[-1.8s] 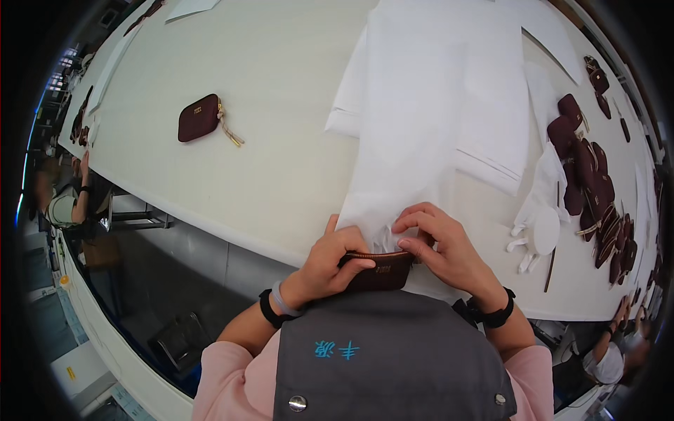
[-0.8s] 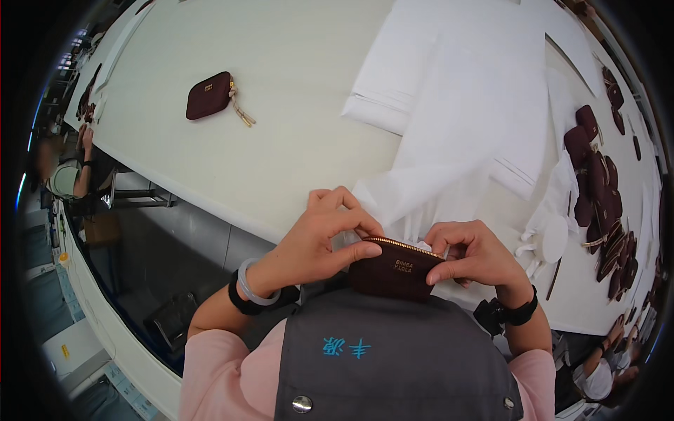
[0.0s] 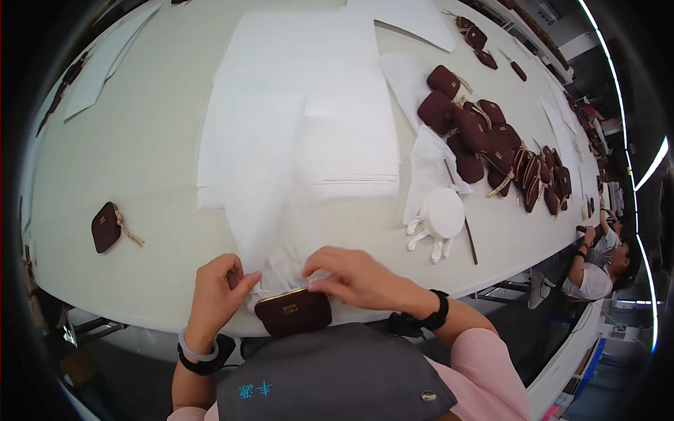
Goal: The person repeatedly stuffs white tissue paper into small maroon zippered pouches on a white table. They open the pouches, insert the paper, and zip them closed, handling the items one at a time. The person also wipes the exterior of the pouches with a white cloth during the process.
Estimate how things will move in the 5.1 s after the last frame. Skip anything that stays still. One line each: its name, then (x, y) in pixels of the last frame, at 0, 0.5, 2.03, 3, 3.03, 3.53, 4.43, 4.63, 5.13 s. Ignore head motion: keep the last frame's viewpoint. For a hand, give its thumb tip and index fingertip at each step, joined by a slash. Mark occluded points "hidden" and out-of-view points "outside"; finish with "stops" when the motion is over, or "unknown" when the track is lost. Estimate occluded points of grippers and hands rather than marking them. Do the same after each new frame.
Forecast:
maroon zippered pouch: (294, 313) (292, 314) (316, 302) (311, 312) (312, 311) (309, 311) (303, 316) (302, 317) (302, 323)
white tissue paper sheet: (269, 200) (258, 202) (382, 178) (350, 201) (354, 201) (342, 233) (329, 194) (320, 197) (359, 278)
left hand: (261, 276)/(241, 278) (252, 274)/(246, 270) (283, 292)/(295, 273) (281, 320)/(289, 294) (279, 318)/(290, 292) (276, 303)/(284, 267) (258, 328)/(261, 293) (263, 307)/(248, 275) (282, 298)/(288, 277)
right hand: (311, 282)/(307, 269) (317, 253)/(322, 250) (346, 282)/(329, 273) (355, 304)/(344, 272) (355, 301)/(344, 270) (339, 289)/(326, 265) (349, 306)/(340, 273) (349, 280)/(347, 265) (336, 294)/(323, 280)

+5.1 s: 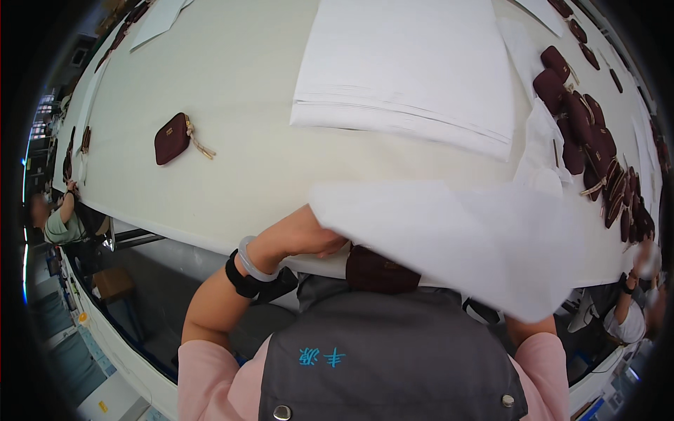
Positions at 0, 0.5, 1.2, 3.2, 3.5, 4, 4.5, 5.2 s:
white tissue paper sheet: (458, 237) (401, 322) (420, 175) (411, 209) (412, 200) (419, 199) (412, 198) (409, 181)
left hand: (372, 237)/(382, 216) (376, 265)/(386, 246) (382, 205)/(376, 185) (371, 257)/(379, 251) (357, 244)/(369, 233) (364, 253)/(371, 245) (372, 250)/(361, 256) (366, 256)/(359, 245)
right hand: (427, 248)/(416, 229) (428, 267)/(410, 241) (438, 212)/(434, 213) (411, 282)/(408, 254) (432, 263)/(418, 247) (429, 274)/(420, 261) (421, 270)/(431, 258) (432, 261)/(428, 244)

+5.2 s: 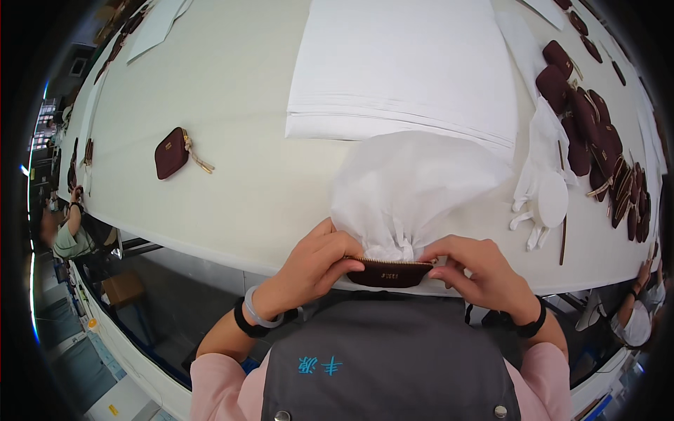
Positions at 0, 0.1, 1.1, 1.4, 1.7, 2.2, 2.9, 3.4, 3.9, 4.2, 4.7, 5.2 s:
maroon zippered pouch: (389, 274) (393, 282) (393, 277) (394, 279) (396, 279) (397, 283) (396, 290) (396, 269) (389, 280) (396, 284) (393, 292) (392, 291)
white tissue paper sheet: (405, 192) (417, 212) (427, 233) (422, 252) (429, 248) (428, 253) (424, 264) (401, 281) (396, 301) (410, 297) (399, 289) (391, 289)
left hand: (364, 270)/(357, 259) (364, 280)/(359, 268) (360, 241)/(379, 228) (364, 237)/(396, 225) (358, 260)/(377, 248) (375, 267)/(381, 259) (381, 283)/(380, 266) (366, 294)/(358, 273) (373, 316)/(360, 282) (388, 324)/(389, 283) (375, 290)/(371, 288) (352, 286)/(374, 279)
right hand: (431, 273)/(428, 256) (443, 254)/(448, 241) (440, 260)/(429, 237) (439, 270)/(428, 253) (441, 270)/(435, 252) (447, 267)/(439, 258) (430, 297)/(425, 277) (443, 307)/(427, 283) (428, 305)/(419, 287) (426, 292)/(422, 290) (414, 290)/(427, 286) (419, 291)/(425, 280)

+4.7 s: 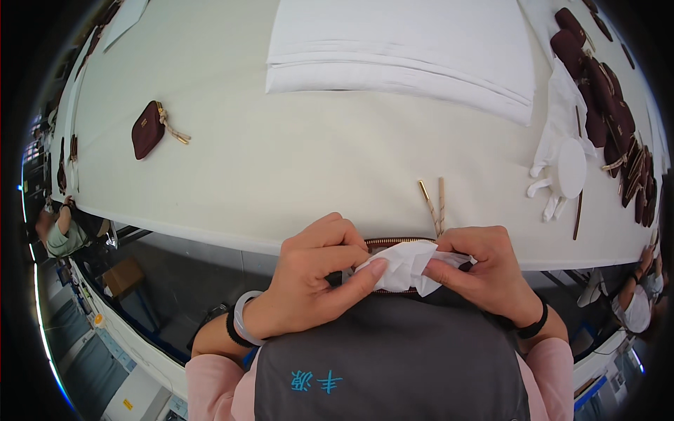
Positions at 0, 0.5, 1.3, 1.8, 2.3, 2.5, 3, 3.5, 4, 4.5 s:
maroon zippered pouch: (398, 269) (396, 268) (392, 248) (391, 253) (397, 248) (397, 249) (394, 242) (394, 251) (390, 250) (391, 247)
white tissue paper sheet: (405, 265) (396, 266) (389, 214) (392, 219) (401, 214) (405, 215) (378, 212) (389, 224) (382, 221) (383, 216)
left hand: (377, 268)/(372, 266) (350, 262)/(375, 254) (340, 227)/(366, 207) (354, 240)/(363, 222) (378, 222)/(385, 201) (388, 228)/(396, 209) (381, 223)/(383, 191) (378, 223)/(384, 213) (368, 219)/(374, 208) (374, 221)/(380, 197)
right hand: (423, 266)/(437, 261) (427, 267)/(435, 254) (435, 219)/(426, 208) (439, 230)/(425, 218) (427, 226)/(419, 212) (420, 227)/(420, 217) (391, 220)/(388, 203) (396, 227)/(397, 220) (395, 231)/(392, 220) (400, 222)/(390, 211)

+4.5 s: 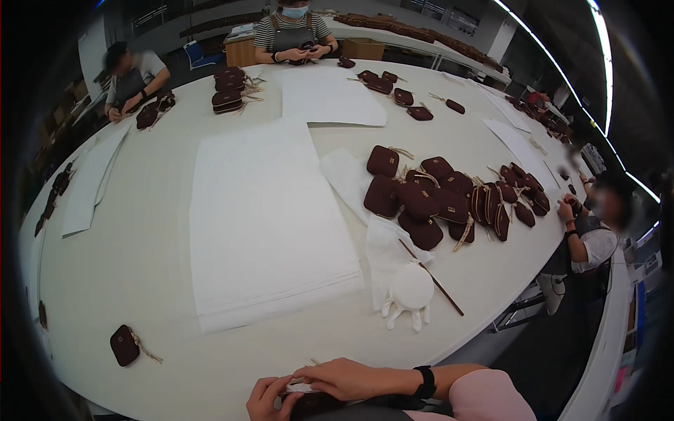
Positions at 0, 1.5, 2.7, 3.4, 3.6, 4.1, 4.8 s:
maroon zippered pouch: (313, 402) (315, 414) (333, 400) (323, 398) stops
white tissue paper sheet: (299, 387) (313, 404) hidden (339, 396) (337, 396) (314, 389) (315, 387)
left hand: (295, 392)/(290, 378) (308, 400)/(305, 390) (329, 398)/(327, 383) (337, 410)/(333, 399) (339, 412)/(334, 401) (320, 395)/(310, 384) (311, 393)/(299, 390)
right hand: (310, 386)/(302, 383) (329, 417)/(307, 398) (348, 383)/(339, 381) (344, 388)/(331, 384) (341, 387)/(333, 381) (335, 395)/(321, 382) (332, 389)/(330, 383)

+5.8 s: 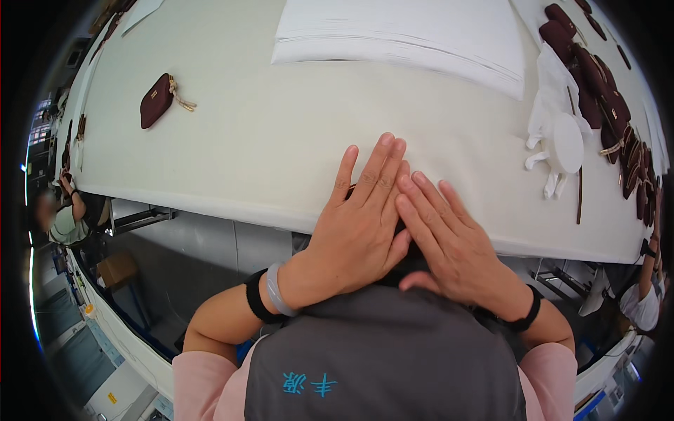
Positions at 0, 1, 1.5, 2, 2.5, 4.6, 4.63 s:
maroon zippered pouch: (398, 247) (404, 244) (417, 262) (419, 250) (429, 259) (347, 225) (349, 223)
white tissue paper sheet: hidden (403, 222) (420, 265) (419, 252) hidden (339, 211) (341, 209)
left hand: (406, 227)/(405, 162) (415, 235)/(408, 207) (414, 285)/(413, 242) (428, 273)/(414, 238) (432, 278)/(422, 241) (374, 278)/(388, 196) (377, 276)/(390, 196)
right hand: (403, 266)/(407, 185) (430, 252)/(434, 237) (444, 272)/(451, 263) (463, 258)/(448, 241) (463, 261)/(436, 247) (393, 299)/(354, 217) (392, 299)/(353, 217)

